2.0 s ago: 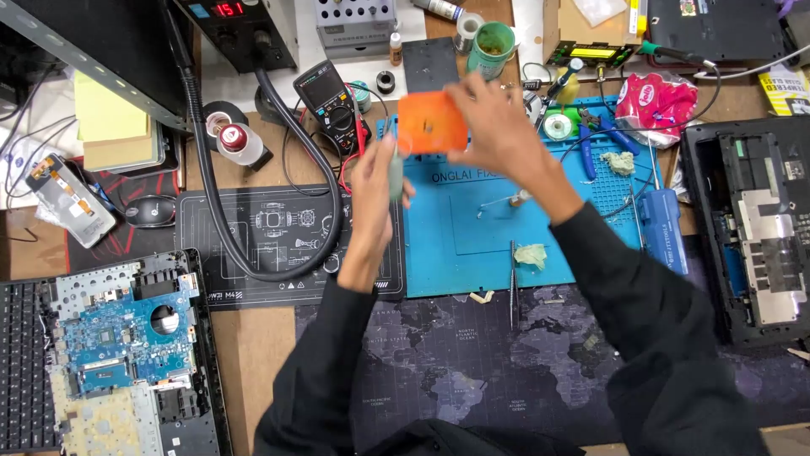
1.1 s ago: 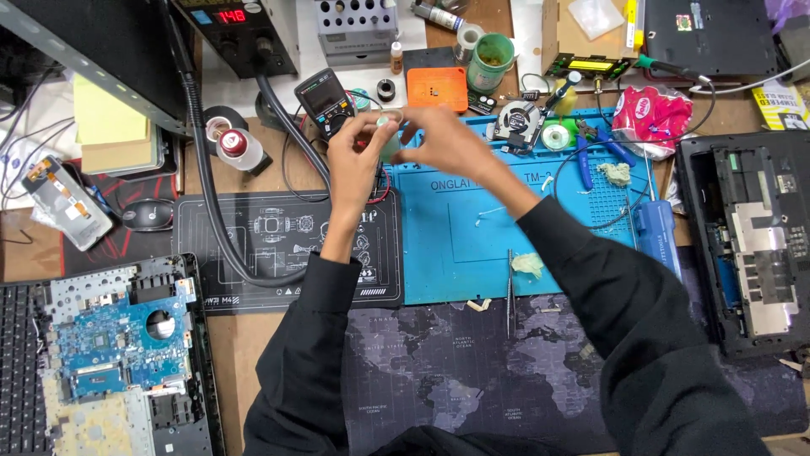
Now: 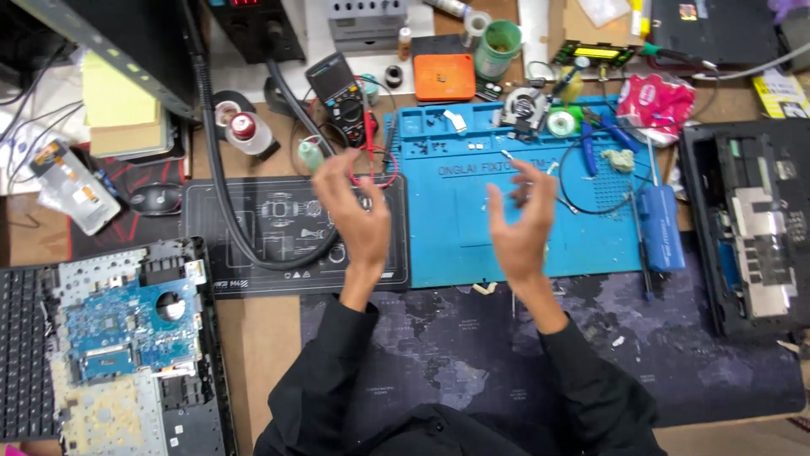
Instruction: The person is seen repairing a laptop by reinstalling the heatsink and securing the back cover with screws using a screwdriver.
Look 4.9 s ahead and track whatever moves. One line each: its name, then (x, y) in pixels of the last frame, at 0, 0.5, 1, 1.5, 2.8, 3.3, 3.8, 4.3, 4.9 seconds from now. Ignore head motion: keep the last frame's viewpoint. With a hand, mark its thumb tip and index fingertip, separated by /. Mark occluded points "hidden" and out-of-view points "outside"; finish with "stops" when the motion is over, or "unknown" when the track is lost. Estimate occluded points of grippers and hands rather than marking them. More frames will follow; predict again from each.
small amber bottle with white cap: (520, 192) (518, 191) (474, 216) (460, 243) (441, 256) (388, 224) (259, 167) (273, 161) (273, 161)
left hand: (362, 179)/(358, 151) (462, 204)/(466, 189) (436, 209)/(436, 199) (427, 213)/(440, 211) (417, 240)/(425, 241) (373, 207)/(382, 202) (272, 164)/(262, 151) (284, 163)/(233, 143) (596, 209)/(596, 185)
right hand: (492, 186)/(511, 161) (513, 200)/(522, 195) (469, 228)/(474, 221) (459, 255)/(463, 243) (447, 268)/(448, 252) (391, 242)/(388, 218) (302, 187)/(293, 173) (341, 202)/(335, 196) (585, 241)/(589, 256)

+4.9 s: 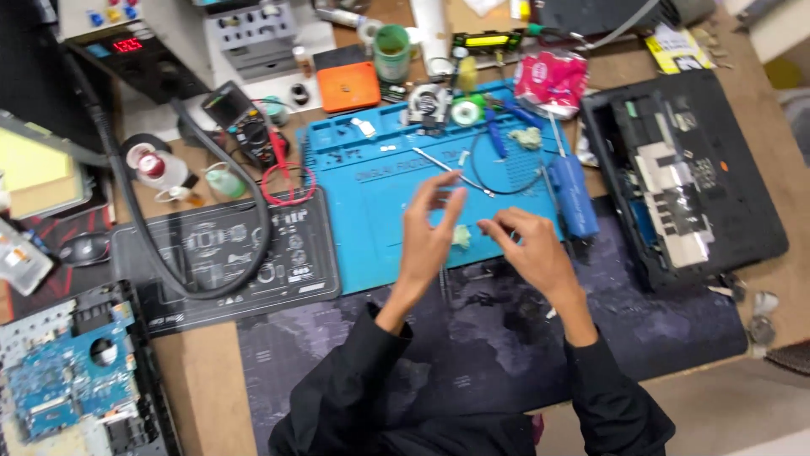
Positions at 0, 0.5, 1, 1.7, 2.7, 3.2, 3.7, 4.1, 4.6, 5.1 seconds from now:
black laptop: (683, 180) (683, 180) (654, 171) (653, 184) (553, 228) (402, 252) (372, 249) stops
metal tweezers: (445, 281) (445, 281) (445, 281) (445, 281) hidden hidden hidden hidden (460, 318) (469, 321)
left hand: (464, 193)/(463, 170) (629, 188)/(621, 178) (650, 178)/(607, 163) (658, 187)/(589, 176) (491, 268)/(477, 266) (369, 326)/(363, 331) (340, 322)/(348, 319) (332, 315)/(344, 317) (354, 310)/(354, 318) (351, 308)/(357, 318)
right hand: (479, 222)/(489, 235) (654, 178)/(661, 171) (703, 152)/(739, 145) (711, 149)/(727, 184) (588, 167)/(617, 166) (382, 200)/(412, 180) (338, 201)/(363, 179) (380, 202)/(378, 188) (451, 329)/(470, 323) (476, 338)/(482, 326)

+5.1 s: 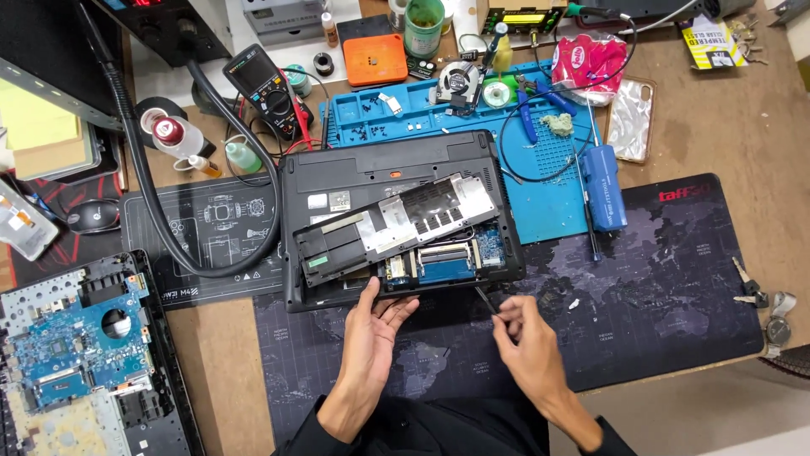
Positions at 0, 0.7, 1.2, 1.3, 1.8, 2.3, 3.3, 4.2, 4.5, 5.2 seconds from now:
metal tweezers: (490, 305) (477, 325) (461, 209) (438, 170) outside outside outside hidden hidden hidden
left hand: (376, 280)/(380, 291) (378, 298)/(387, 295) (358, 273)/(370, 263) (339, 225)/(353, 211) (322, 53)/(334, 42) (311, 77)/(323, 70) (314, 85)/(326, 78) (503, 180)/(506, 166) (550, 211)/(553, 197) (535, 224)/(540, 206)
right hand: (495, 323)/(502, 311) (495, 337)/(500, 331) (448, 221)/(446, 209) (417, 172)/(420, 161) outside outside (315, 10)/outside (550, 206)/(552, 191) (580, 248)/(589, 233) (585, 241)/(592, 229)

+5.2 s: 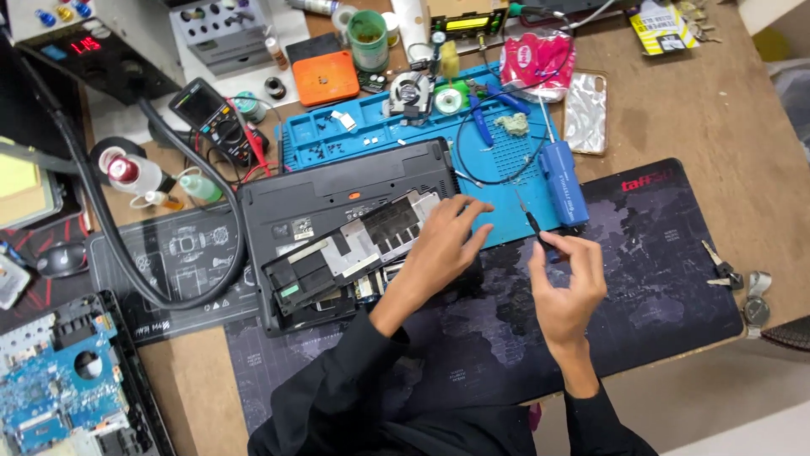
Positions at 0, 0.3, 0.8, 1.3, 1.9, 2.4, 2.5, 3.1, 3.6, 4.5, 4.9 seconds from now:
black laptop access cover with foil lining: (354, 250) (354, 250) (362, 255) (365, 265) (348, 246) (362, 263) (363, 270) (367, 284) (369, 289) stops
blue-handled screwdriver: (533, 223) (539, 249) (538, 244) (481, 238) (506, 212) (475, 223) (475, 227) (467, 240) (459, 262) (464, 257) (465, 251)
left hand: (491, 231)/(494, 212) (392, 235)/(388, 210) (383, 277)/(382, 226) (357, 291)/(364, 259) (234, 281)/(214, 249) (274, 294)/(264, 263) (279, 298)/(268, 270) (287, 309)/(273, 285) (297, 333)/(277, 288) (298, 330)/(276, 282) (298, 334)/(274, 291)
right hand: (541, 244)/(544, 231) (537, 244)/(542, 241) (534, 241)/(533, 231) (448, 236)/(437, 241) (464, 222)/(469, 213) (446, 240)/(444, 211) (446, 246)/(446, 217) (440, 262)/(442, 235) (450, 285)/(448, 246) (454, 284)/(448, 243) (451, 273)/(448, 248)

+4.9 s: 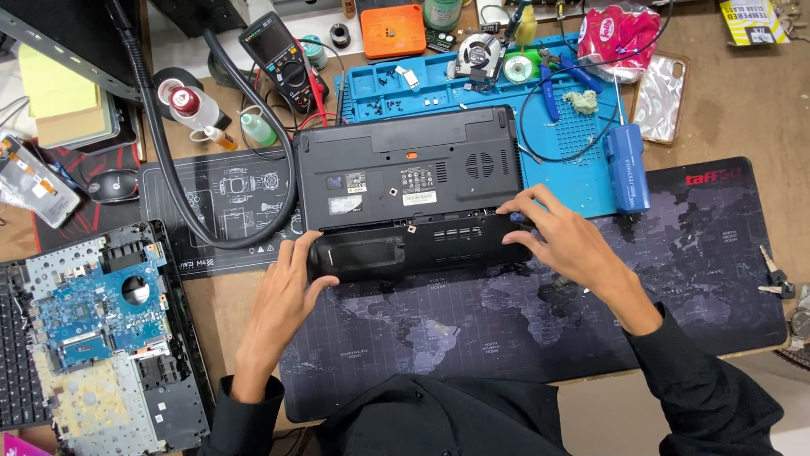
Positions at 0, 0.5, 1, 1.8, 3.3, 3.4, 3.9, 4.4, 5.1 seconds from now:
black laptop access cover with foil lining: (416, 248) (420, 245) (409, 244) (386, 249) (441, 245) (428, 245) (386, 247) (393, 247) (395, 251)
blue-handled screwdriver: (519, 219) (515, 212) (510, 221) (510, 227) (475, 256) (459, 257) (416, 257) (418, 259) (524, 201)
left hand: (338, 283)/(319, 237) (339, 280)/(320, 235) (338, 281)/(322, 228) (328, 266)/(304, 213) (441, 269)/(425, 221) (429, 271)/(408, 224) (405, 272)/(374, 226) (404, 272)/(377, 228) (315, 228)/(305, 209)
right hand: (503, 239)/(502, 214) (501, 227)/(501, 210) (498, 243)/(496, 209) (501, 243)/(494, 210) (449, 250)/(442, 222) (434, 256)/(423, 225) (392, 253)/(384, 231) (391, 254)/(384, 232) (498, 197)/(528, 196)

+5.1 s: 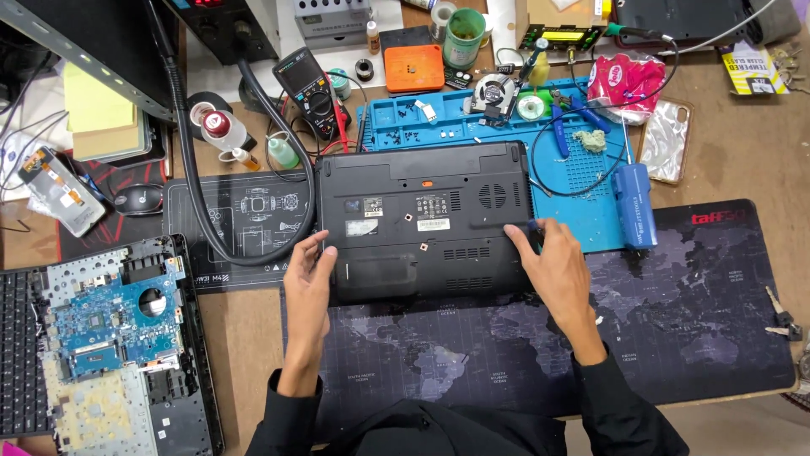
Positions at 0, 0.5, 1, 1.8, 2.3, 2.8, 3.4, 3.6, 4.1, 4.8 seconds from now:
black laptop: (425, 222) (425, 225) (425, 224) (424, 238) (418, 250) (425, 257) (450, 268) (473, 281) (494, 285) (494, 289)
blue-handled screwdriver: (534, 232) (537, 233) (567, 205) (542, 227) (547, 218) (567, 216) (590, 249) (607, 284) (614, 292) (611, 280)
left hand: (332, 249)/(324, 231) (338, 251)/(336, 235) (382, 273)/(361, 239) (321, 226)/(314, 221) (324, 246)/(316, 236) (328, 279)/(313, 253) (350, 250)/(347, 239) (389, 238)/(383, 239) (415, 237)/(397, 228) (415, 253)/(388, 223)
right hand: (509, 227)/(537, 228) (509, 230)/(541, 236) (566, 205)/(558, 194) (522, 219)/(531, 222) (523, 213)/(529, 223) (544, 213)/(543, 210) (564, 245)/(576, 268) (581, 277)/(600, 312) (589, 286)/(626, 328) (582, 278)/(615, 308)

